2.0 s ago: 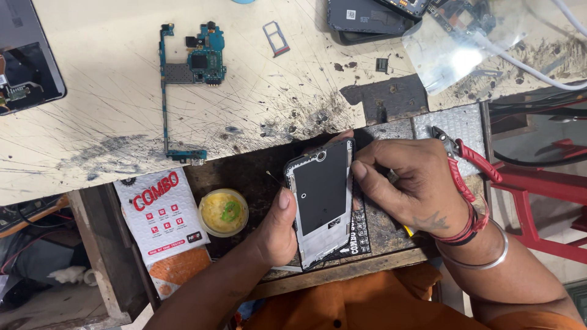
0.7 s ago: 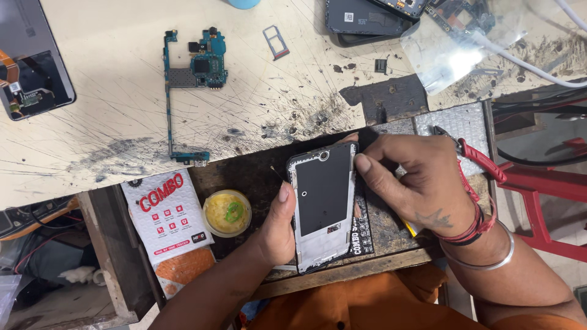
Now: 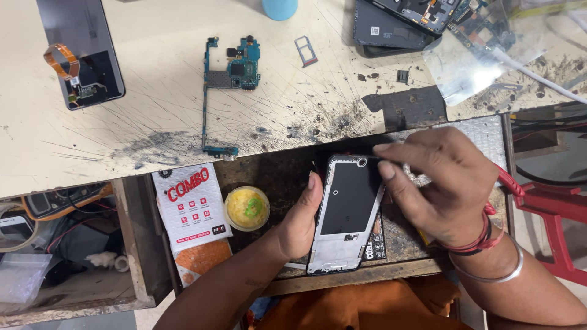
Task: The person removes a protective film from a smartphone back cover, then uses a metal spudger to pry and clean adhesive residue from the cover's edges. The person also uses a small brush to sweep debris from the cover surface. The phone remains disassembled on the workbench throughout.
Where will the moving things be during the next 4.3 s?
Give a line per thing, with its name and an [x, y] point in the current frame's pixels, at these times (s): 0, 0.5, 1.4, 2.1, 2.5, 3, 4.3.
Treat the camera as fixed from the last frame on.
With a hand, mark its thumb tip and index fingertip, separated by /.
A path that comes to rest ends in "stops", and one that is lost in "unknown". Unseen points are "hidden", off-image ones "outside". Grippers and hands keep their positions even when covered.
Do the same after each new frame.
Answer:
black and silver phone frame: [348, 214] [346, 213] [348, 214] [342, 213] [335, 208] [329, 197] [331, 207]
left hand: [309, 173]/[371, 191] [308, 170]/[366, 177] [319, 173]/[370, 181] [312, 169]/[369, 179] [290, 170]/[368, 149] [277, 164]/[355, 169] [283, 166]/[364, 162]
right hand: [382, 163]/[385, 148] [345, 203]/[333, 172] [354, 188]/[345, 162] [360, 195]/[348, 168] outside [384, 264]/[389, 253] [326, 265]/[328, 256]

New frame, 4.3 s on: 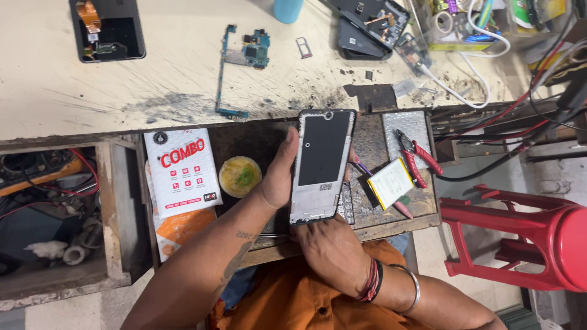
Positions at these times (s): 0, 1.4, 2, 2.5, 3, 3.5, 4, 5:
black and silver phone frame: [322, 165] [324, 168] [326, 174] [325, 176] [326, 179] stops
thin metal spudger: [286, 236] [434, 183] [391, 143] [389, 144] stops
left hand: [288, 127]/[345, 131] [294, 124]/[344, 130] [303, 130]/[336, 114] [303, 130]/[333, 113] stops
right hand: [304, 236]/[305, 229] [397, 184]/[402, 177] [360, 140]/[358, 137] [358, 143]/[357, 138] stops

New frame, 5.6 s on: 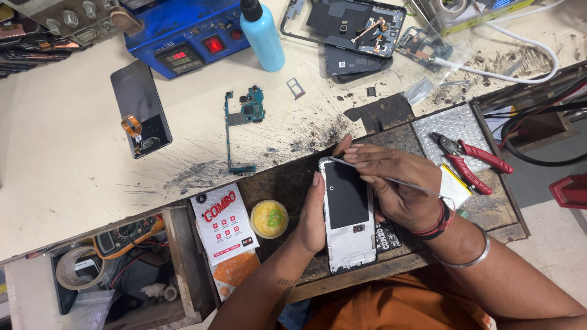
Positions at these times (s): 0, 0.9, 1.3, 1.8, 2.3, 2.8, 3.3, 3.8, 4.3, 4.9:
thin metal spudger: [393, 179] [389, 173] [389, 176] [390, 175] [392, 174] stops

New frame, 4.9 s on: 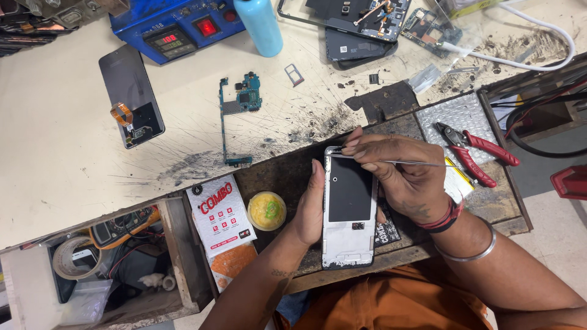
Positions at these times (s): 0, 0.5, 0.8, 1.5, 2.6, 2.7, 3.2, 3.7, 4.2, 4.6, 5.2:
black and silver phone frame: [349, 207] [351, 206] [348, 206] [347, 215] [375, 158] [374, 158] [374, 157] [377, 157] [376, 153] [370, 149] [367, 147]
thin metal spudger: [393, 161] [393, 166] [392, 165] [388, 158] [387, 201] [387, 200] [386, 199] [392, 194] [387, 194] [391, 183] [418, 161]
left hand: [309, 160]/[356, 136] [309, 159]/[355, 135] [306, 159]/[354, 134] [319, 165]/[378, 181] [364, 197]/[358, 135] [363, 195]/[359, 135] [359, 191]/[357, 138] [356, 185]/[356, 140] [354, 186]/[353, 140] [350, 179]/[351, 137] [346, 178]/[348, 133]
right hand: [364, 164]/[361, 156] [364, 162]/[362, 155] [362, 165]/[359, 157] [367, 155]/[367, 151] [353, 198]/[354, 191] [352, 197]/[353, 189] [354, 193]/[354, 186] [358, 186]/[359, 180] [356, 187]/[358, 182] [362, 177]/[368, 171] [384, 151]/[391, 148]

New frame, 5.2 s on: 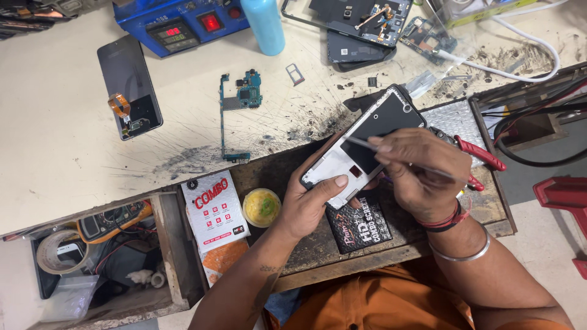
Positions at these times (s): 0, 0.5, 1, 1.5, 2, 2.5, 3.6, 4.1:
thin metal spudger: [413, 162] [419, 152] [412, 162] [407, 172] [411, 164] [418, 161] [414, 162] [430, 151]
right hand: [380, 151]/[387, 149] [386, 143]/[394, 143] [372, 151]/[380, 147] [367, 157]/[375, 152] [371, 149]/[381, 147] [373, 144]/[384, 143] [373, 147]/[383, 145] [385, 135]/[395, 136]

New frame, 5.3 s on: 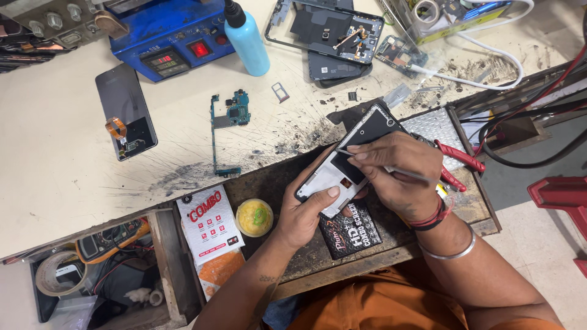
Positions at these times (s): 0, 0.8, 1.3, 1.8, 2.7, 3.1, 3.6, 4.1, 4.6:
thin metal spudger: [396, 170] [426, 148] [432, 148] [429, 149] [392, 181] [394, 179] [432, 148] [415, 162] [416, 163]
right hand: [359, 159]/[367, 157] [381, 132]/[391, 131] [386, 130]/[397, 131] [381, 133]/[392, 134] [358, 166]/[362, 167] [362, 165]/[366, 167] [381, 135]/[389, 137] [375, 148]/[380, 150] [372, 148]/[381, 152]

